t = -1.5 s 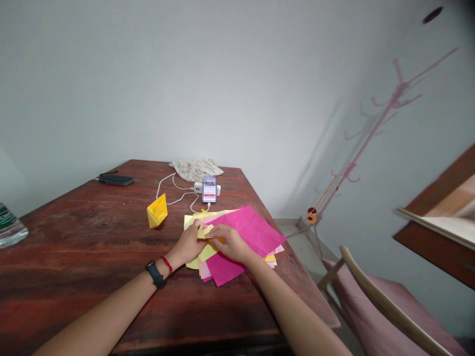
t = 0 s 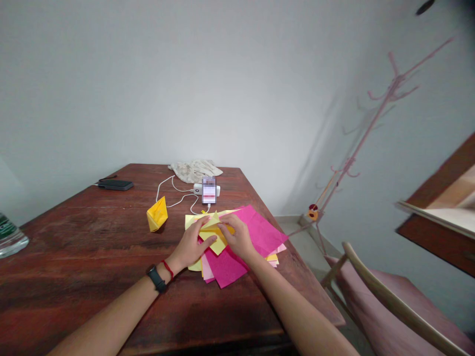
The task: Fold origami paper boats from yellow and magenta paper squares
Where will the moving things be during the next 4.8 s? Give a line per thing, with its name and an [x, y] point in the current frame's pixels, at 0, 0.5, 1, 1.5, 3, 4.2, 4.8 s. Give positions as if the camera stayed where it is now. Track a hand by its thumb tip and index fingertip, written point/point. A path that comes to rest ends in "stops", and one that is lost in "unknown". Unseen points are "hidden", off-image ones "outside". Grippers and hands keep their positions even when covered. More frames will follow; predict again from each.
left hand: [215, 237]/[211, 219] [216, 243]/[215, 221] [210, 234]/[216, 228] [211, 232]/[215, 229] [211, 233]/[214, 230] [212, 233]/[215, 232] [214, 233]/[215, 234]

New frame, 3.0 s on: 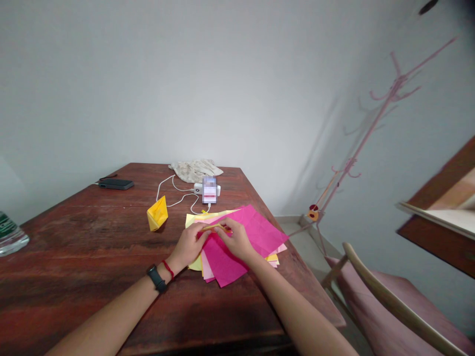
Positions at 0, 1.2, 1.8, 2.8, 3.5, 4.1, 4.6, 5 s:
left hand: [211, 232]/[215, 229] [212, 233]/[215, 231] [214, 233]/[215, 234] [207, 224]/[204, 219] [211, 232]/[212, 227] [210, 227]/[207, 223] [210, 230]/[212, 223] [212, 233]/[215, 228]
right hand: [216, 229]/[215, 229] [216, 230]/[215, 231] [215, 231]/[215, 234] [232, 212]/[236, 214] [228, 221]/[230, 220] [223, 223]/[226, 217] [222, 224]/[227, 213] [219, 227]/[223, 223]

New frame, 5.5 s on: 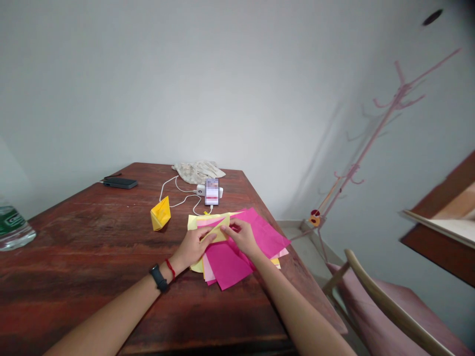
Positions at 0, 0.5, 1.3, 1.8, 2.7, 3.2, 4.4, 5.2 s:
pale yellow folded origami paper: [218, 231] [219, 238] [217, 225] [216, 228] [218, 235] [217, 237] [217, 235] [211, 238]
left hand: [218, 235]/[221, 235] [221, 238]/[220, 246] [218, 234]/[220, 232] [212, 226]/[218, 231] [217, 235]/[219, 226] [218, 239]/[220, 226] [218, 236]/[220, 226] [213, 236]/[217, 226]

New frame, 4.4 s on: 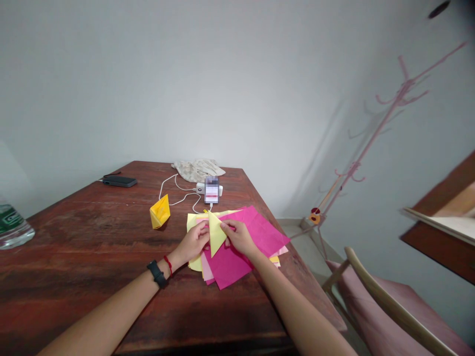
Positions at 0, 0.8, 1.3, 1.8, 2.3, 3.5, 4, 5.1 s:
left hand: [218, 234]/[219, 224] [212, 235]/[216, 224] [216, 232]/[215, 225] [216, 233]/[216, 226] [217, 234]/[217, 228] [206, 238]/[215, 224] [204, 227]/[212, 224] [213, 227]/[212, 228]

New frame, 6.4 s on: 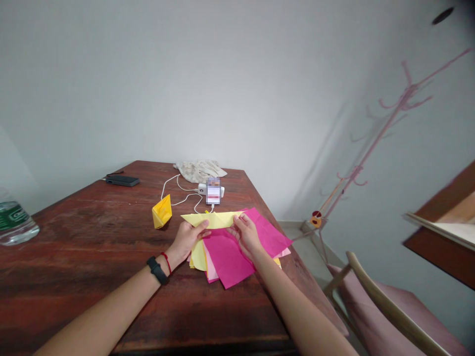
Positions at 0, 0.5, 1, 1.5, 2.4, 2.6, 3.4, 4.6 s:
right hand: [234, 217]/[235, 219] [222, 225]/[222, 229] stops

